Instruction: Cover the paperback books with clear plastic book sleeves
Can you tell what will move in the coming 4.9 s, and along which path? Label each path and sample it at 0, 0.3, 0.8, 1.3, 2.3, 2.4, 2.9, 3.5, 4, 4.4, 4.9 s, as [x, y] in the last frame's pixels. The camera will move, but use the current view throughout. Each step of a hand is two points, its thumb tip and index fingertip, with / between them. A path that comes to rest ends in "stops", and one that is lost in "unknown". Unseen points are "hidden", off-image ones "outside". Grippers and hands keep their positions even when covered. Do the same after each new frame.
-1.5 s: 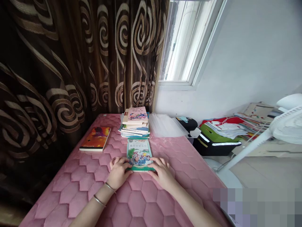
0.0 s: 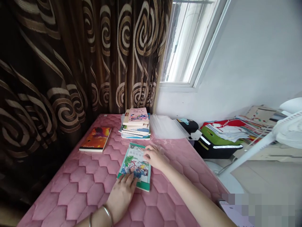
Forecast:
green-bordered paperback in clear cover: [136, 165] [137, 165] [141, 153] [141, 153] [141, 153] [141, 152] [140, 151] [141, 152] [141, 153] stops
left hand: [130, 188]/[138, 181] [130, 194]/[133, 181] [124, 155]/[128, 152] [125, 156]/[127, 153] [122, 163]/[126, 161] [122, 163]/[126, 161] [136, 163]/[137, 162] [123, 162]/[125, 162] [121, 162]/[124, 163] [115, 163]/[124, 162] [142, 171]/[142, 166]
right hand: [144, 157]/[143, 156] [143, 152]/[142, 147] [156, 154]/[155, 151] [157, 154]/[154, 152] [158, 163]/[156, 163] [158, 163]/[156, 163] [145, 164]/[146, 163] [156, 163]/[156, 163] [158, 163]/[156, 163] [158, 164]/[156, 163] [143, 147]/[141, 143]

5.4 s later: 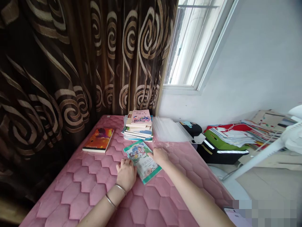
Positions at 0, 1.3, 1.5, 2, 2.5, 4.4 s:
green-bordered paperback in clear cover: [142, 161] [143, 159] [144, 159] [143, 159] [143, 158] [147, 149]
left hand: [135, 166]/[134, 163] [132, 159]/[130, 152] [129, 160]/[128, 155] [131, 162]/[133, 154] [131, 163]/[133, 153] [133, 153]/[134, 151]
right hand: [148, 153]/[153, 152] [151, 157]/[155, 155] [151, 156]/[154, 154] [145, 157]/[145, 149] [148, 155]/[151, 148] unknown

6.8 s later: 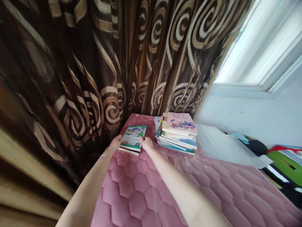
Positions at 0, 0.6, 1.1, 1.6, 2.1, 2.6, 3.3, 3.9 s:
left hand: [122, 139]/[123, 136] [120, 147]/[122, 140] [119, 147]/[123, 140] [119, 148]/[123, 140] [167, 179]/[170, 173] [180, 186]/[180, 174] stops

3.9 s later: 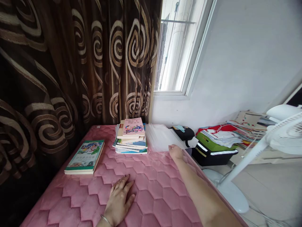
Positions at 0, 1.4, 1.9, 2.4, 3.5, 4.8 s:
clear plastic book sleeve: [163, 140] [148, 195] [147, 200] [144, 200] [140, 195] [127, 191]
left hand: [132, 195]/[134, 182] [119, 179]/[124, 186] [131, 190]/[125, 187] [125, 191]/[122, 188] [104, 182]/[103, 180] [112, 183]/[116, 176]
right hand: [170, 145]/[170, 148] [148, 188]/[143, 190] [135, 198]/[132, 204] [154, 180]/[154, 180] [165, 178]/[169, 187] [158, 161]/[156, 160]

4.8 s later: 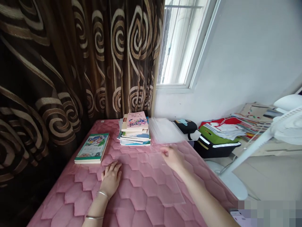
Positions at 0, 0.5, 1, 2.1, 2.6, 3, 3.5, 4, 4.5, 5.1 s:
pink cartoon paperback: [137, 120] [137, 121] [141, 126] [160, 176] stops
left hand: [118, 171]/[121, 165] [118, 172]/[122, 165] [118, 172]/[122, 165] [119, 171]/[122, 165] [141, 187]/[141, 172] [149, 208]/[147, 178] [148, 206]/[149, 181] [149, 207]/[147, 177] [148, 205]/[148, 179] [149, 206]/[150, 180]
right hand: [161, 151]/[159, 150] [142, 124]/[144, 126] [148, 130]/[149, 132] [166, 166]/[172, 176] [167, 164]/[171, 171] stops

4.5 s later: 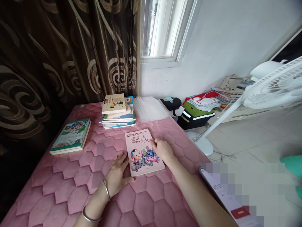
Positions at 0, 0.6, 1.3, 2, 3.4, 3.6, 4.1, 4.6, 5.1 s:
pink cartoon paperback: [143, 151] [144, 152] [144, 152] [144, 152] [144, 152] [144, 153] [142, 160] [129, 169] [123, 158]
clear plastic book sleeve: [120, 158] [121, 159] [121, 159] [121, 160] [120, 159] [120, 161] [112, 163] [117, 146] [122, 139]
right hand: [151, 141]/[154, 145] [151, 142]/[154, 146] [151, 142]/[154, 147] [151, 142]/[154, 146] [150, 144]/[150, 145] [149, 146]/[150, 148] [150, 152]/[153, 155] [136, 171]/[139, 175] [126, 177]/[129, 181]

